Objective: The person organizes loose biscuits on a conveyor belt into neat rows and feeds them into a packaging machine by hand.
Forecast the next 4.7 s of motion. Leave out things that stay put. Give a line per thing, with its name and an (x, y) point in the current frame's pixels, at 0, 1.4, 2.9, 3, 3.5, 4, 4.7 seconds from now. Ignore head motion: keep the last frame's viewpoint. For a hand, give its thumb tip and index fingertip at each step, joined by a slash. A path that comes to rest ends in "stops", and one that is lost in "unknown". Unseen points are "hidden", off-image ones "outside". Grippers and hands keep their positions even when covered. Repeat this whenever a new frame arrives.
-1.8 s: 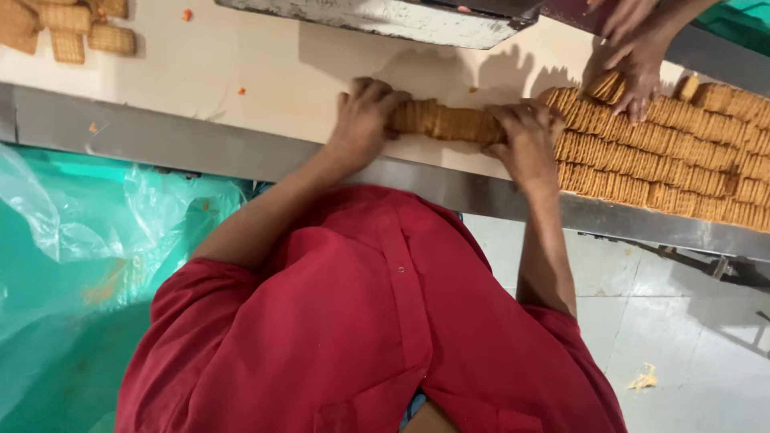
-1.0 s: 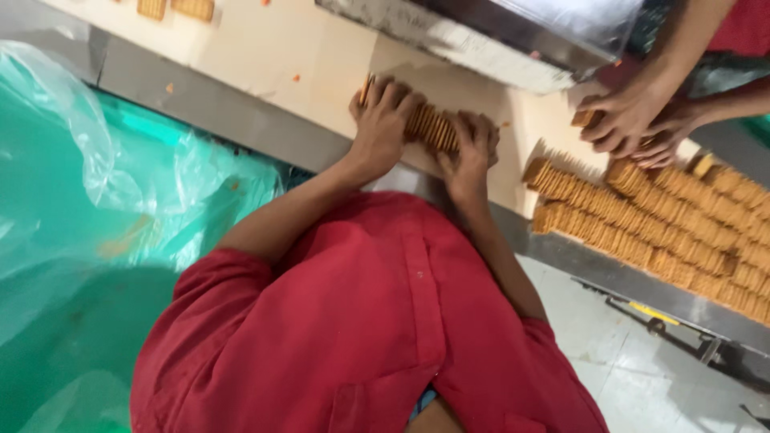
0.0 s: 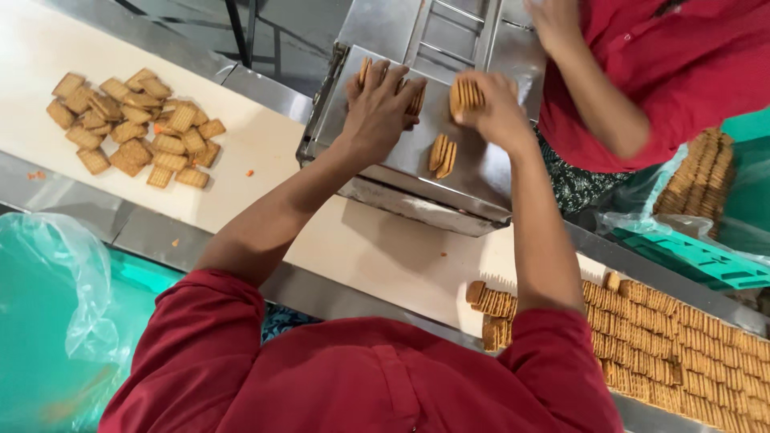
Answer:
row of biscuits: (549, 387) (549, 387) (446, 379) (422, 366) (389, 343) (439, 272) (448, 83)
left hand: (416, 124)/(422, 82) (432, 335)/(448, 321) (398, 370)/(417, 333) (377, 352)/(393, 317) (361, 336)/(375, 308) (409, 267)/(426, 237) (443, 119)/(451, 77)
right hand: (459, 123)/(462, 81) (419, 382)/(416, 371) (456, 397)/(475, 367) (432, 384)/(452, 354) (407, 361)/(420, 328) (462, 296)/(482, 264) (470, 88)/(485, 44)

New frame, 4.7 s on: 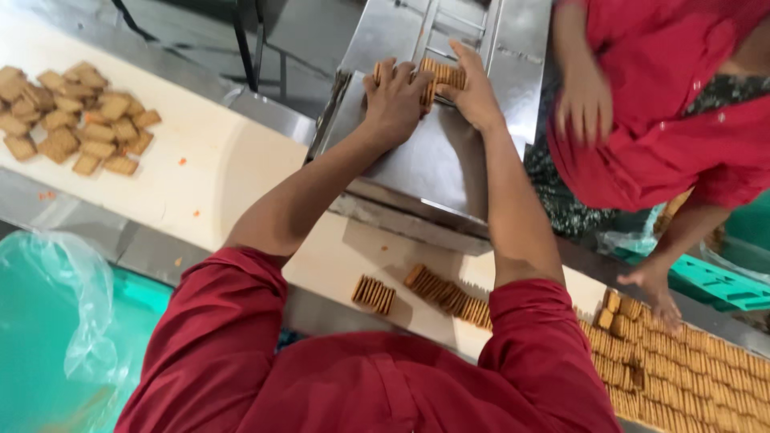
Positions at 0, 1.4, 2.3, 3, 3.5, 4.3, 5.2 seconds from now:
row of biscuits: (448, 296) (403, 289) (370, 290) (411, 156) (432, 58) hidden hidden
row of biscuits: hidden (522, 358) (522, 358) (522, 358) (522, 358) (522, 358) (456, 365)
left hand: (423, 113)/(427, 75) (370, 292)/(380, 259) (351, 305)/(359, 274) (408, 180)/(419, 138) (419, 86)/(420, 59) (335, 306)/(321, 266) (404, 360)/(424, 327)
right hand: (446, 86)/(457, 45) (399, 320)/(424, 272) (381, 315)/(395, 283) (418, 188)/(425, 144) (475, 70)/(486, 33) (385, 360)/(374, 354) (457, 383)/(501, 368)

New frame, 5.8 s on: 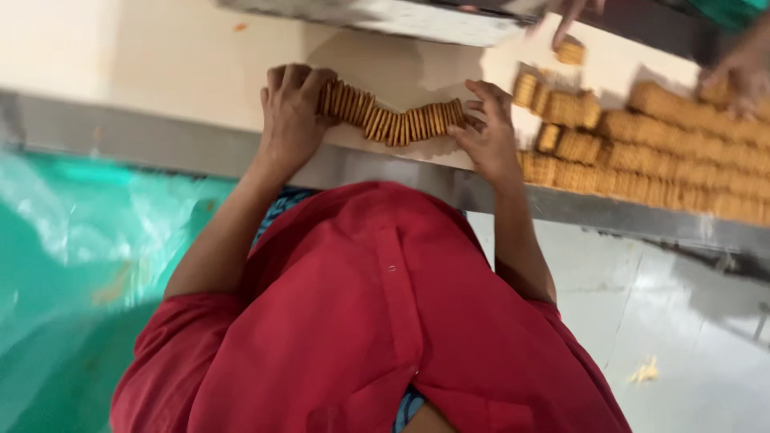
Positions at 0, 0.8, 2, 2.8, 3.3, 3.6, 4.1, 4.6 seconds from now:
row of biscuits: (391, 124) (354, 114) (295, 112) outside outside hidden hidden hidden
row of biscuits: hidden hidden hidden hidden hidden hidden (514, 174) (469, 163)
left hand: (334, 122)/(333, 75) (312, 122)/(313, 73) (306, 98)/(294, 65) outside outside (355, 50)/outside (373, 140)/(374, 112) (401, 139)/(398, 115)
right hand: (447, 130)/(468, 81) (431, 135)/(443, 91) (366, 130)/(367, 85) outside outside outside (399, 181)/(396, 157) (497, 194)/(514, 167)

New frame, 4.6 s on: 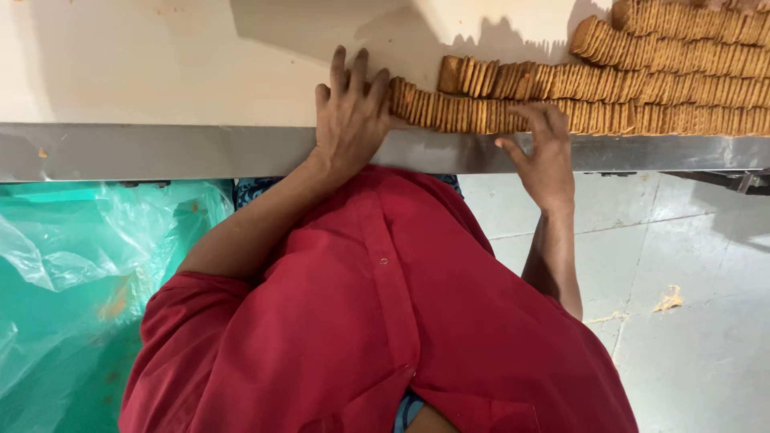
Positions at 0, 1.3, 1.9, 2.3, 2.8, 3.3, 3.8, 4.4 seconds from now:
row of biscuits: (463, 114) (438, 117) (336, 105) (328, 70) outside outside hidden hidden
small stack of biscuits: hidden hidden hidden hidden hidden outside outside (317, 90)
left hand: (387, 99)/(380, 71) (376, 130)/(387, 91) (309, 121)/(310, 82) (308, 105)/(298, 51) outside outside outside (303, 124)/(288, 64)
right hand: (498, 145)/(512, 112) (494, 149)/(495, 106) (369, 129)/(369, 80) (370, 95)/(366, 41) outside outside outside (321, 122)/(298, 62)

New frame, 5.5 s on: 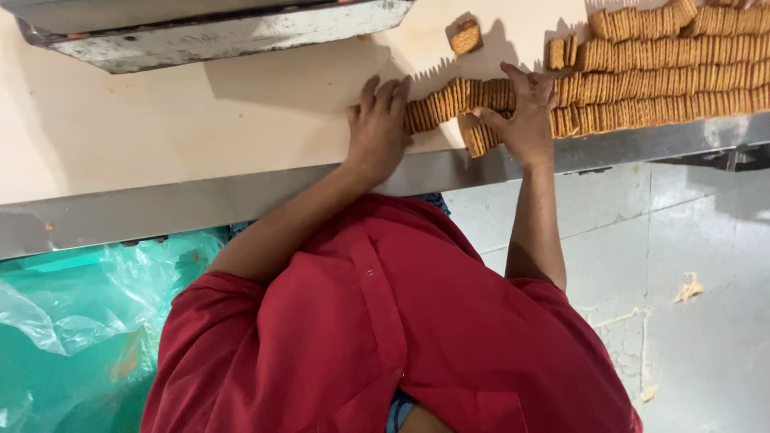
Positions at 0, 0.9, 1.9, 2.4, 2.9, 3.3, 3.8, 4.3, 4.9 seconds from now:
row of biscuits: (455, 101) (293, 120) outside outside hidden hidden hidden hidden hidden
small stack of biscuits: hidden hidden (300, 114) (300, 114) (300, 114) (323, 138) (308, 147) (321, 139) (301, 139)
cream sandwich biscuits: (466, 37) (466, 37) (466, 37) (466, 37) (466, 37) (466, 37) (466, 37) (436, 92) (425, 111)
left hand: (410, 142)/(405, 85) (286, 151)/(265, 106) outside outside (208, 75)/(182, 34) (313, 175)/(285, 125) (302, 179)/(281, 134) (353, 152)/(324, 103) (380, 105)/(382, 80)
right hand: (473, 117)/(504, 72) (333, 127)/(331, 85) outside outside (348, 87)/(329, 62) (316, 159)/(307, 111) (401, 72)/(372, 48) (426, 108)/(430, 90) (426, 128)/(419, 90)

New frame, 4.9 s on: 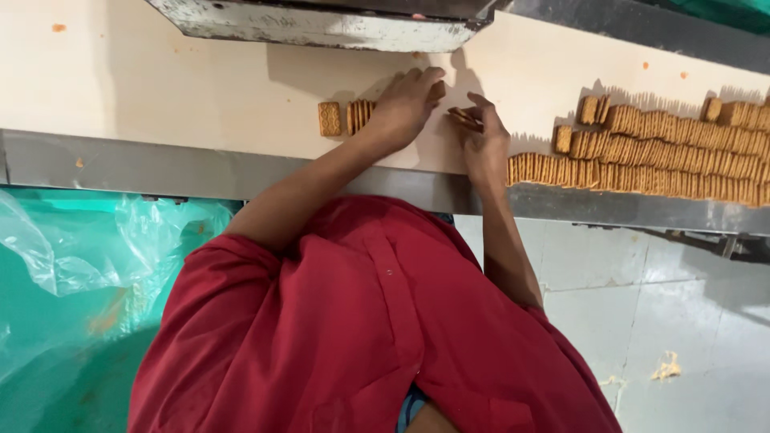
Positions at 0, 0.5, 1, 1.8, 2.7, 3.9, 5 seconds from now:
small stack of biscuits: (359, 118) (359, 118) (359, 118) (367, 113) (346, 115) outside hidden
cream sandwich biscuits: (463, 117) (448, 120) (440, 119) hidden hidden hidden hidden
row of biscuits: (556, 171) (556, 171) (556, 171) (556, 171) (556, 171) hidden (568, 183)
left hand: (433, 101)/(440, 78) (436, 121)/(449, 92) (428, 126)/(440, 95) (345, 136)/(335, 83) (343, 114)/(326, 80) (301, 112)/(312, 80) (493, 205)/(503, 159)
right hand: (469, 131)/(472, 95) (438, 142)/(455, 107) (472, 128)/(480, 117) (393, 130)/(406, 107) (363, 135)/(348, 91) outside (601, 211)/(628, 181)

